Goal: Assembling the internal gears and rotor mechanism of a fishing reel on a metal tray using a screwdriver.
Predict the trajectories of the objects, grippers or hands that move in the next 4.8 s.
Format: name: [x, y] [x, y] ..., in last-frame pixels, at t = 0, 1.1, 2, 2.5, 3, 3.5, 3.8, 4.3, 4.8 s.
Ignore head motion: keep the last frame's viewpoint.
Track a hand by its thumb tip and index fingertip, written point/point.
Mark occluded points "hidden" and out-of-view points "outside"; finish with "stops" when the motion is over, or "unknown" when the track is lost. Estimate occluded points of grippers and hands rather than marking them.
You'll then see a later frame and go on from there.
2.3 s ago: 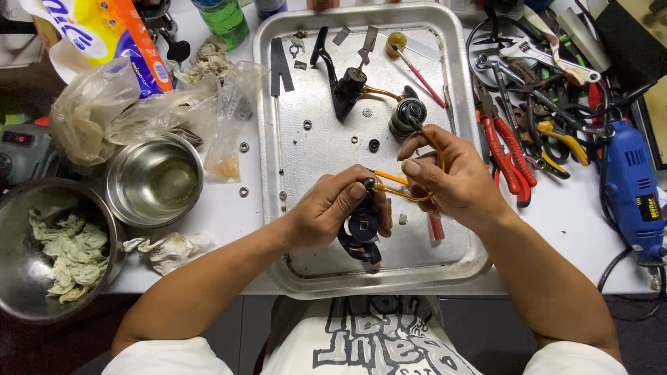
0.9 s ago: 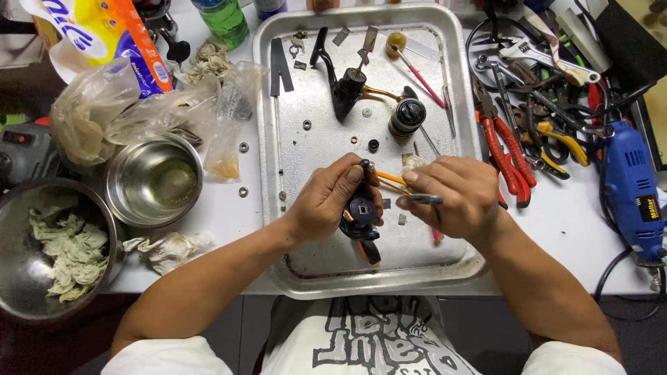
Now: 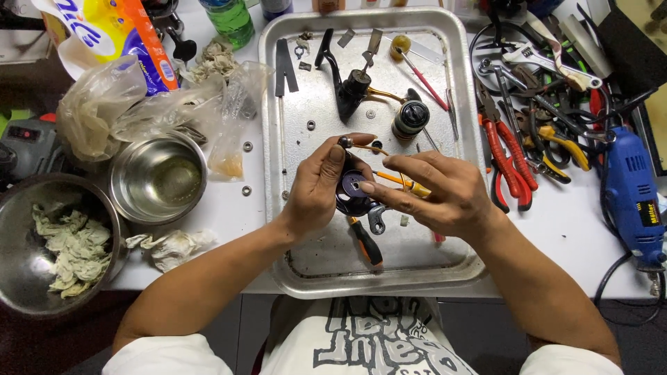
dark purple reel rotor: [354, 190] [362, 189] [360, 178] [353, 168] [356, 173] [342, 153] [348, 153] [359, 174] [373, 198]
gold bail wire with arm: [379, 151] [373, 157] [358, 170] [335, 164] [332, 177] [318, 141] [320, 150] [330, 184] [343, 195]
left hand: [339, 149]/[374, 137] [388, 199]/[355, 178] [387, 210]/[377, 145] [381, 197]/[369, 131] [383, 210]/[376, 132] [364, 170]/[353, 116] [367, 176]/[356, 119] [381, 212]/[372, 127] [379, 243]/[397, 154]
right hand: [392, 187]/[365, 188] [388, 200]/[388, 178] [401, 190]/[399, 171] [457, 134]/[452, 119] [441, 139]/[437, 129] [436, 159]/[438, 151] [434, 174]/[429, 166] [427, 170]/[426, 160] [413, 163]/[405, 150]

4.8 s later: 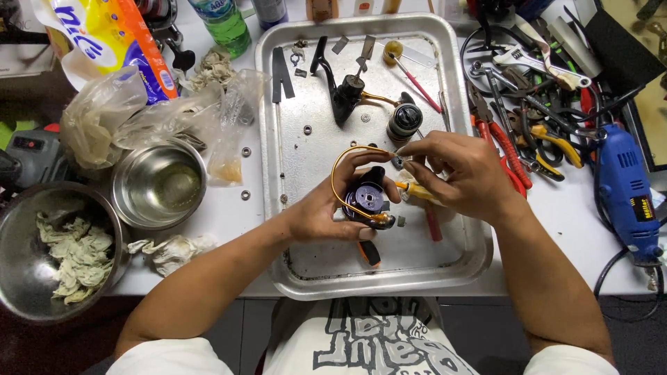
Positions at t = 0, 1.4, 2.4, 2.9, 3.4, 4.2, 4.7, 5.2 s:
dark purple reel rotor: [367, 198] [347, 169] [337, 145] [329, 138] [328, 137] [326, 138] [318, 140] [314, 140]
gold bail wire with arm: [338, 196] [318, 160] [303, 141] [296, 136] [293, 135] [294, 143] [296, 153] [296, 156]
yellow screwdriver with orange shaft: [418, 191] [418, 191] [416, 191] [422, 166] [419, 167] [418, 161] [418, 162] [414, 166]
left hand: [374, 242]/[390, 155] [363, 190]/[353, 118] [345, 161]/[333, 115] [337, 153]/[331, 106] [339, 159]/[319, 94] [345, 157]/[321, 97] [346, 154]/[319, 100] [346, 152]/[311, 97]
right hand: [406, 164]/[398, 152] [405, 171]/[402, 162] [430, 205]/[443, 194] [436, 185]/[440, 173] [432, 183]/[431, 164] [430, 178]/[432, 161] [431, 177]/[431, 163] [426, 174]/[412, 175]

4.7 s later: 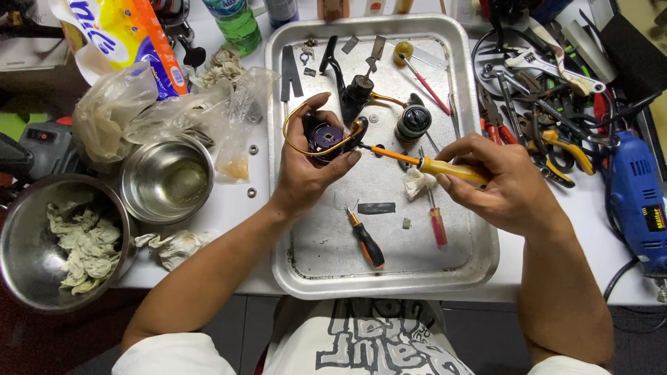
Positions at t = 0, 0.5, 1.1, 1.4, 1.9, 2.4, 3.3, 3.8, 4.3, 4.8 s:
dark purple reel rotor: [326, 140] [322, 139] [318, 140] [320, 142] [315, 137] [319, 140] [314, 138] [316, 137] [309, 133] [307, 131]
gold bail wire with arm: [304, 152] [303, 155] [299, 157] [310, 145] [298, 148] [310, 137] [303, 136] [305, 132] [295, 125] [299, 121]
yellow screwdriver with orange shaft: [426, 165] [422, 168] [417, 167] [413, 169] [412, 169] [411, 160] [415, 160] [419, 153] [410, 150] [408, 150]
left hand: [354, 154]/[329, 99] [354, 152]/[321, 97] [350, 153]/[315, 100] [351, 151]/[320, 106] [346, 147]/[311, 97] [347, 148]/[316, 105] [344, 140]/[310, 97] [344, 140]/[313, 98] [333, 136]/[306, 97] [332, 137]/[305, 98]
right hand: [439, 180]/[439, 166] [434, 177]/[420, 177] [424, 179]/[413, 165] [426, 173]/[417, 165] [427, 164]/[406, 162] [419, 171]/[407, 153] [449, 171]/[439, 133] [442, 167]/[463, 119] [433, 172]/[449, 126] [432, 168]/[451, 121]

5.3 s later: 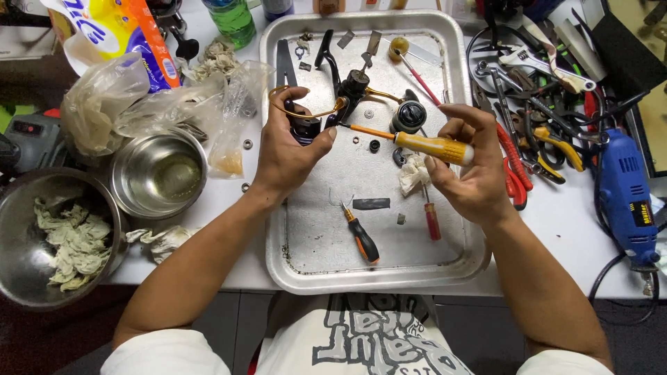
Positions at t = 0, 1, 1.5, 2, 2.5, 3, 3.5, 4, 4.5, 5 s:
dark purple reel rotor: [305, 126] [304, 123] [305, 123] [303, 125] [315, 131] [323, 142] [297, 120] [282, 109] [322, 138] [354, 174]
gold bail wire with arm: [302, 116] [298, 113] [301, 115] [306, 117] [324, 125] [334, 140] [305, 111] [276, 92] [321, 124] [361, 169]
yellow screwdriver with orange shaft: [406, 141] [405, 138] [406, 138] [396, 144] [379, 171] [381, 163] [397, 166] [402, 180] [406, 195] [406, 195]
left hand: [329, 132]/[302, 93] [329, 133]/[299, 93] [328, 133]/[300, 90] [326, 134]/[296, 88] [335, 149]/[316, 105] [347, 162]/[327, 114] [322, 136]/[295, 90] [307, 115]/[289, 79] [343, 154]/[333, 111] [371, 195]/[367, 145]
right hand: [429, 156]/[453, 103] [455, 132]/[430, 112] [441, 141]/[436, 112] [418, 160]/[421, 134] [400, 186]/[395, 165] [398, 176]/[393, 160] [412, 177]/[412, 159] [422, 196]/[423, 176] [411, 170]/[414, 140] [395, 184]/[394, 163]

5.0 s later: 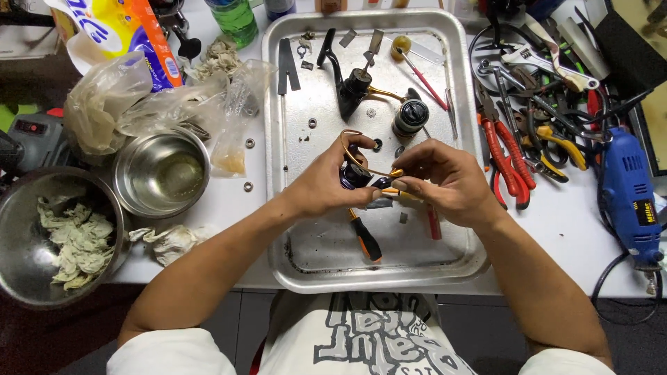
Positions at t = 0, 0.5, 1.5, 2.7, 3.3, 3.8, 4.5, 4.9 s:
dark purple reel rotor: [356, 173] [359, 176] [357, 176] [352, 162] [363, 189] [367, 187] [357, 163] [333, 136]
gold bail wire with arm: [364, 168] [365, 168] [358, 171] [396, 119] [360, 141] [355, 132] [371, 168] [371, 168]
yellow screwdriver with orange shaft: [409, 194] [409, 194] [409, 194] [409, 194] [409, 194] [409, 194] [417, 194] [431, 171]
left hand: [374, 193]/[370, 143] [379, 202]/[373, 146] [379, 197]/[373, 139] [373, 181]/[361, 120] [367, 212]/[383, 170] [372, 202]/[382, 176] [345, 168]/[367, 150] [343, 156]/[337, 118]
right hand: [398, 182]/[397, 161] [401, 185]/[398, 169] [398, 184]/[394, 172] [427, 147]/[423, 135] [398, 168]/[395, 150] [395, 169]/[390, 153] [420, 207]/[420, 190] [431, 185]/[423, 172]

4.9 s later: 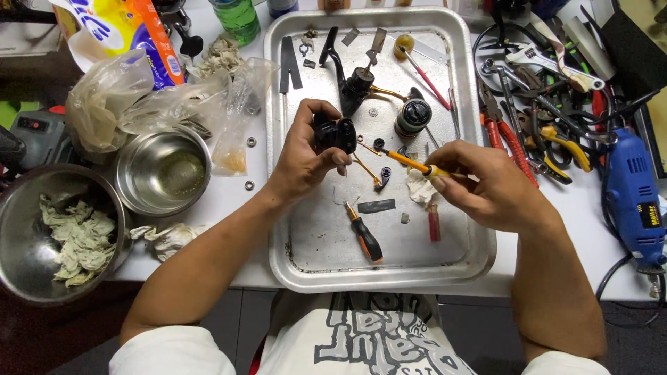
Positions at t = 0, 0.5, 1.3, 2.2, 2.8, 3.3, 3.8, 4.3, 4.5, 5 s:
dark purple reel rotor: [335, 135] [332, 138] [330, 138] [328, 144] [325, 139] [325, 137] [326, 137] [323, 135] stops
yellow screwdriver with orange shaft: [432, 172] [422, 171] [419, 169] [418, 170] [417, 173] [409, 178] [414, 170] [412, 174] [411, 169] [418, 165]
left hand: [344, 156]/[339, 117] [356, 167]/[326, 111] [362, 160]/[343, 116] [364, 158]/[341, 125] [360, 151]/[335, 118] [349, 158]/[337, 125] [357, 156]/[336, 124] [348, 143]/[333, 124] stops
right hand: [432, 185]/[425, 172] [426, 178]/[415, 167] [411, 177]/[409, 164] [417, 174]/[405, 168] [419, 183]/[418, 143] [410, 184]/[395, 166] [416, 183]/[397, 164] [429, 169]/[407, 156] [420, 175]/[412, 144] [425, 175]/[436, 139]

